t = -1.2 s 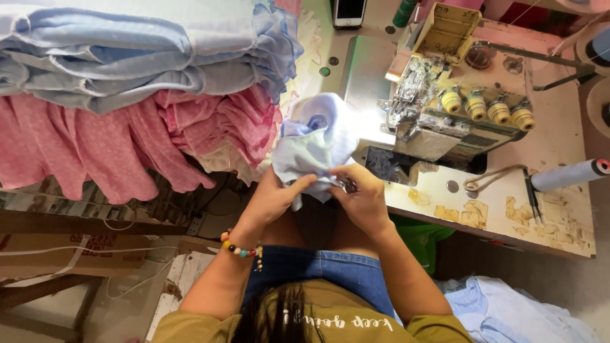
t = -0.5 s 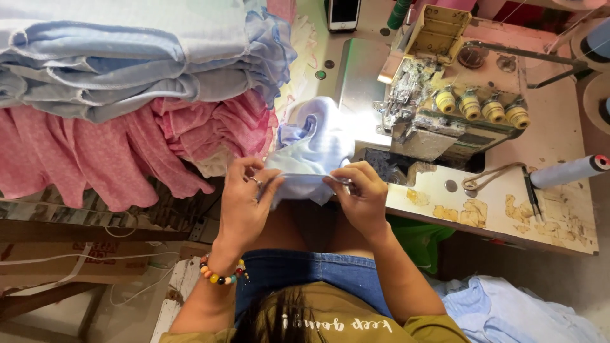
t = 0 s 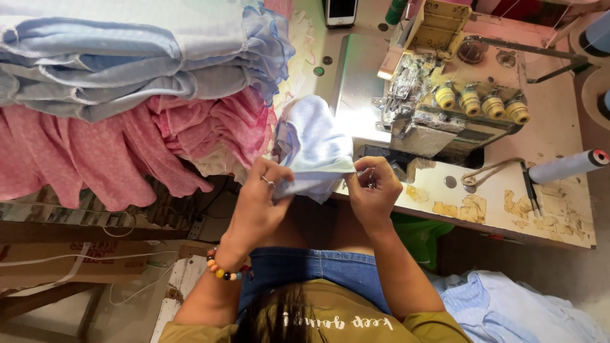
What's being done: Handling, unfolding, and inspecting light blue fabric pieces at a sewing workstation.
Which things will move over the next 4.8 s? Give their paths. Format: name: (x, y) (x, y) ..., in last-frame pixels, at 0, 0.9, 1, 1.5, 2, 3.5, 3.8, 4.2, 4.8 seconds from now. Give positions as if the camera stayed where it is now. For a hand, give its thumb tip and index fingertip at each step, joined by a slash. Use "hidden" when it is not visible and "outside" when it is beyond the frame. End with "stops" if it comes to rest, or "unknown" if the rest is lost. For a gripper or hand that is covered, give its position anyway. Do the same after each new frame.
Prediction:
light blue fabric garment: (313, 151) (333, 158) (335, 153) (343, 154) (340, 150) (343, 140) (354, 110) (338, 109) (335, 107)
small metal thread snips: (370, 179) (404, 162) (404, 156) (407, 140) (412, 140) (400, 163) (389, 170) (397, 171) (395, 162)
left hand: (294, 193)/(290, 180) (369, 131)/(354, 92) (370, 120)/(363, 104) (373, 114)/(373, 111) (386, 109)/(387, 94) (326, 158)/(352, 130) (319, 89)/(377, 57) (362, 138)/(379, 123) (369, 111)/(374, 104)
right hand: (345, 164)/(354, 169) (374, 149)/(375, 158) (382, 144)/(385, 153) (382, 137)/(392, 135) (394, 136)/(403, 134) (388, 140)/(390, 138) (390, 152)/(385, 148) (395, 151)/(394, 149) (389, 141)/(390, 141)

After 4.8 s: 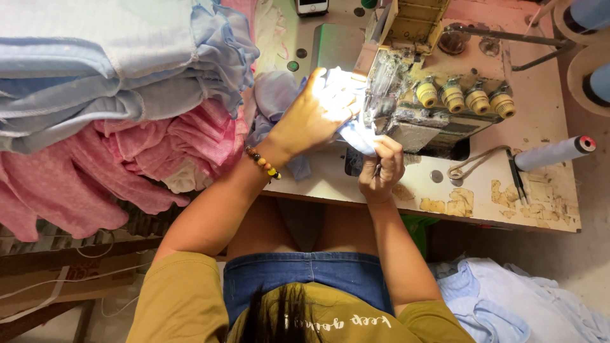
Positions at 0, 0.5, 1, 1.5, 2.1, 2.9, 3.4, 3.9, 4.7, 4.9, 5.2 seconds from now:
light blue fabric garment: (310, 112) (314, 107) (307, 114) (308, 110) (306, 117) (311, 126) (312, 124) (311, 118) stops
small metal thread snips: (377, 170) (374, 161) (360, 183) (366, 163) (368, 161) (366, 168) (367, 162) stops
left hand: (347, 115)/(352, 107) (341, 135)/(329, 124) (351, 123)/(343, 114) (343, 121)/(332, 101) (347, 154)/(331, 155) (281, 143)/(303, 125) (288, 156)/(302, 137) (316, 147)/(315, 127) (349, 170)/(344, 171) (356, 163)/(352, 162) (359, 152)/(364, 144)
right hand: (370, 147)/(371, 147) (371, 142)/(369, 138) (351, 158)/(348, 155) (358, 143)/(362, 135) (352, 147)/(364, 136) (357, 147)/(356, 146) (365, 145)/(359, 141) (357, 146)/(361, 141) (349, 155)/(362, 142) (353, 147)/(361, 142) (361, 145)/(363, 142)

